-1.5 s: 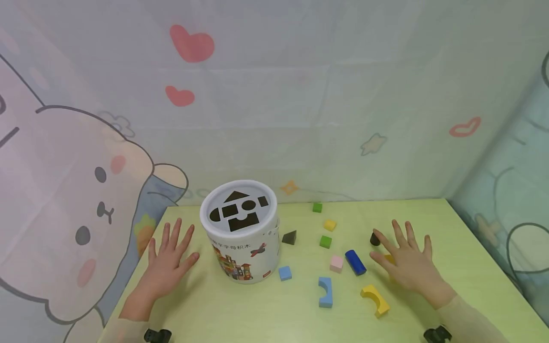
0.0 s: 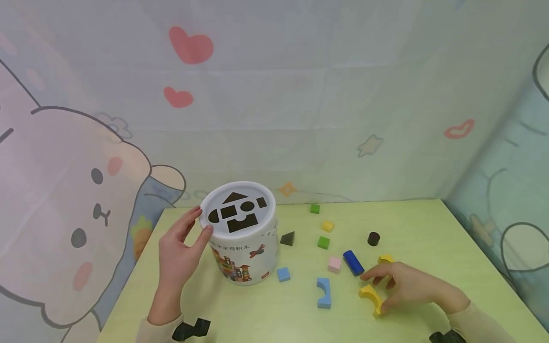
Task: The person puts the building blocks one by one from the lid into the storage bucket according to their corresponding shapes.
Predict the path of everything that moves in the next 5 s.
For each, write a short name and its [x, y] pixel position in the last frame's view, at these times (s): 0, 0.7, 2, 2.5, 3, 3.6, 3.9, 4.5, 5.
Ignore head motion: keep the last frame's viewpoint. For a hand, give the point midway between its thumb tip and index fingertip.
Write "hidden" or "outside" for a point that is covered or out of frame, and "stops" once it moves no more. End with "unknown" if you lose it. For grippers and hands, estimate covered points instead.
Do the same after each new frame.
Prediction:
yellow arch block: [373, 298] [374, 298] [321, 245] [283, 220] [262, 213] [251, 216] [250, 218] [243, 219] [244, 222]
right hand: [361, 286] [362, 292] [314, 241] [278, 217] [257, 210] [246, 213] [244, 216] stops

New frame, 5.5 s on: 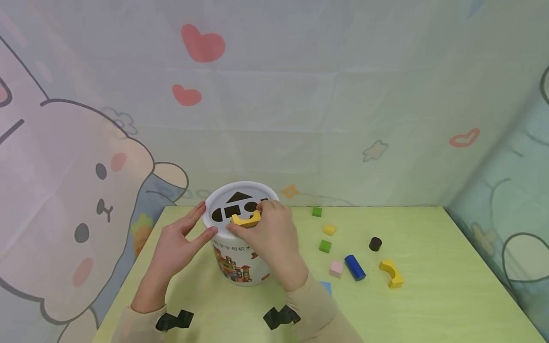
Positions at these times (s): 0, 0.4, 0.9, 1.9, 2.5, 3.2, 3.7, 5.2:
yellow arch block: [393, 272] [393, 272] [393, 272] [393, 272] [393, 273] [394, 276] [390, 278] [373, 268]
right hand: [244, 218] [244, 217] [249, 214] [369, 243] [373, 258] [379, 259] [381, 266] [370, 257]

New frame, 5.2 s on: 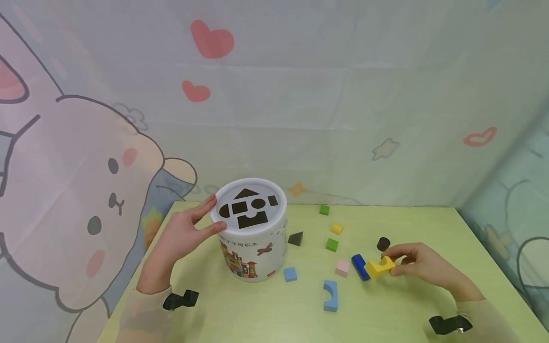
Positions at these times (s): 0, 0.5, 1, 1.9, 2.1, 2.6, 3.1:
yellow arch block: [380, 269] [364, 255] [342, 239] [301, 215] [294, 212] [290, 204] [272, 202]
right hand: [377, 257] [362, 247] [342, 233] [303, 211] [298, 207] [294, 200] [279, 198]

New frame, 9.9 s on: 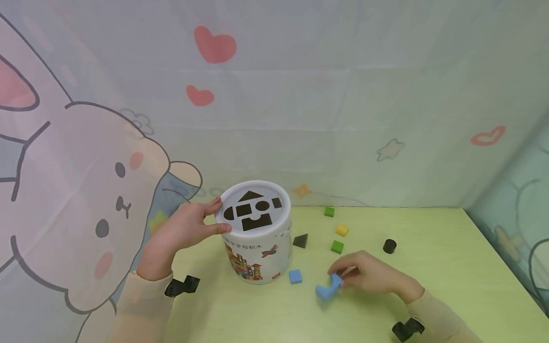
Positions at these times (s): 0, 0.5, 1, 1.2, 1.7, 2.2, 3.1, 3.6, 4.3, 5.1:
light blue arch block: [329, 289] [326, 267] [323, 251] [322, 246] [303, 230] [281, 219] [259, 217] [257, 220] hidden hidden
right hand: [329, 273] [327, 254] [325, 240] [324, 235] [307, 221] [287, 211] [267, 209] stops

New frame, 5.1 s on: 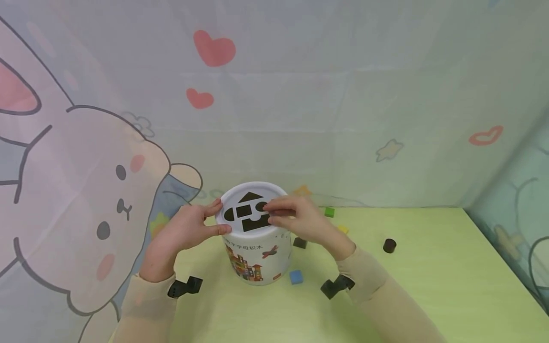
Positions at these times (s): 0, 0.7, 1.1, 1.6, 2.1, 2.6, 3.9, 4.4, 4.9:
short dark brown cylinder block: [389, 246] [389, 246] [389, 246] [389, 246] [389, 247] [390, 247] [358, 230] [332, 209] [301, 201]
right hand: [266, 213] [334, 212] [376, 218] [383, 233] [378, 239] [377, 241] [351, 223] [327, 206] [300, 198]

